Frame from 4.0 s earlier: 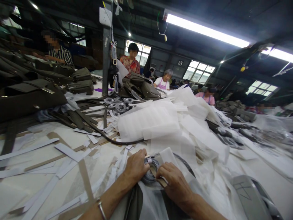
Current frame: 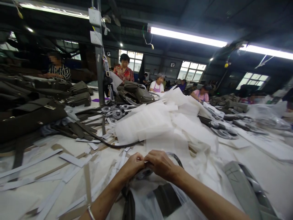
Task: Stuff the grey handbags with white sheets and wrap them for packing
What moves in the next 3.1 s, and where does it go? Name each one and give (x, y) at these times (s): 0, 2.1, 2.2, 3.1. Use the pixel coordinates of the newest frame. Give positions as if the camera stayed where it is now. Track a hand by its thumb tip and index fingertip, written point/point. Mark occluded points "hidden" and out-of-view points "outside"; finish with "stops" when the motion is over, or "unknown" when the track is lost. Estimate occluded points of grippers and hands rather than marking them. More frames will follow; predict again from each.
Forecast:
grey handbag in clear plastic wrap: (158, 199) (174, 206) (174, 206) (154, 201)
coiled wrapped strap: (144, 171) (149, 164) (149, 162) (143, 171)
right hand: (148, 162)/(145, 164) outside unknown

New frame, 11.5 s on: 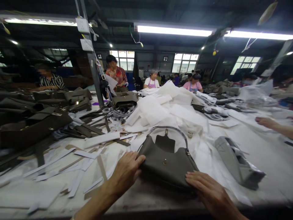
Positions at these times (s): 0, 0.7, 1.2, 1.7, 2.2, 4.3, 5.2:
grey handbag with gold clasp: (167, 163) (175, 152) (160, 163) (165, 158) (160, 161) (154, 162) (157, 163)
thin white wrapping sheet: hidden hidden hidden hidden (156, 124) (144, 115) (159, 162)
left hand: (138, 170)/(144, 161) (156, 190)/(160, 184) (149, 140)/(152, 135) (150, 167)/(151, 151) (149, 166)/(154, 161) (163, 174)/(165, 166) (155, 197)/(155, 183)
right hand: (196, 186)/(185, 181) (179, 146)/(178, 147) (174, 173)/(175, 174) (153, 170)/(157, 170) (169, 171)/(159, 164) (160, 119)/(158, 120) (165, 176)/(152, 168)

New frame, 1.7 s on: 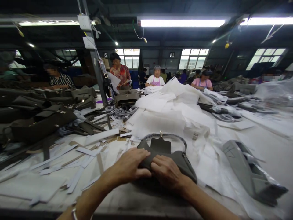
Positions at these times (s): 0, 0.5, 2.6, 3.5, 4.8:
grey handbag with gold clasp: (164, 161) (160, 163) (154, 164) (156, 166) (157, 167)
thin white wrapping sheet: hidden (157, 124) (143, 115) (157, 165) (159, 161)
left hand: (147, 170)/(149, 153) (147, 168)/(153, 163) (162, 177)/(165, 169) (150, 204)/(152, 188) (153, 171)/(158, 169)
right hand: (150, 174)/(155, 174) (168, 175)/(159, 167) (160, 119)/(159, 120) (163, 180)/(150, 170) (158, 170)/(159, 171)

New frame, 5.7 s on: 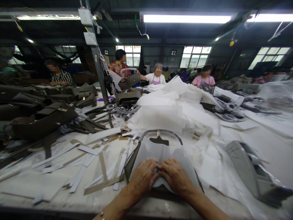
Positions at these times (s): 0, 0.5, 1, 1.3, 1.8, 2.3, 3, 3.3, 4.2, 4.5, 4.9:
grey handbag with gold clasp: (160, 166) (159, 167) (159, 164) (160, 164) (161, 167) (160, 166) (158, 167) (158, 164) (160, 171) (161, 174) (159, 174)
thin white wrapping sheet: (163, 161) (162, 163) (160, 162) (162, 164) (163, 165) (160, 166) (159, 166) (160, 165) (162, 174) stops
left hand: (156, 175)/(159, 169) (159, 180)/(164, 175) (161, 178)/(165, 176) (157, 165)/(159, 164) (157, 163)/(158, 158) (155, 154)/(155, 152) (156, 151)/(155, 153) (156, 150)/(154, 153) (146, 151)/(151, 151) (144, 152)/(149, 153) (158, 173)/(165, 177)
right hand: (161, 172)/(158, 171) (166, 168)/(162, 170) (157, 161)/(154, 155) (159, 162)/(154, 155) (165, 157)/(160, 156) (161, 150)/(161, 154) (159, 147)/(162, 154) (164, 146)/(165, 137) (160, 150)/(158, 155) (157, 160)/(158, 160) (157, 160)/(158, 161)

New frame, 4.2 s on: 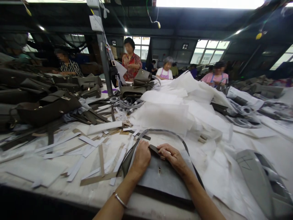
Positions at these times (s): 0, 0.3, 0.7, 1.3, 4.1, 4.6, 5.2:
grey handbag with gold clasp: (159, 170) (159, 173) (158, 173) (159, 172) (158, 137) (158, 137) (162, 174)
folded white foam strip: hidden hidden hidden hidden (175, 96) (179, 90) (158, 163)
left hand: (146, 149)/(151, 149) (144, 150)/(150, 152) (157, 175)/(164, 180) (160, 195)/(163, 180) unknown
right hand: (162, 151)/(159, 155) (157, 160)/(158, 160) (157, 160)/(158, 161) (158, 166)/(157, 168) (172, 101)/(173, 104) (189, 87)/(191, 89) (176, 163)/(177, 158)

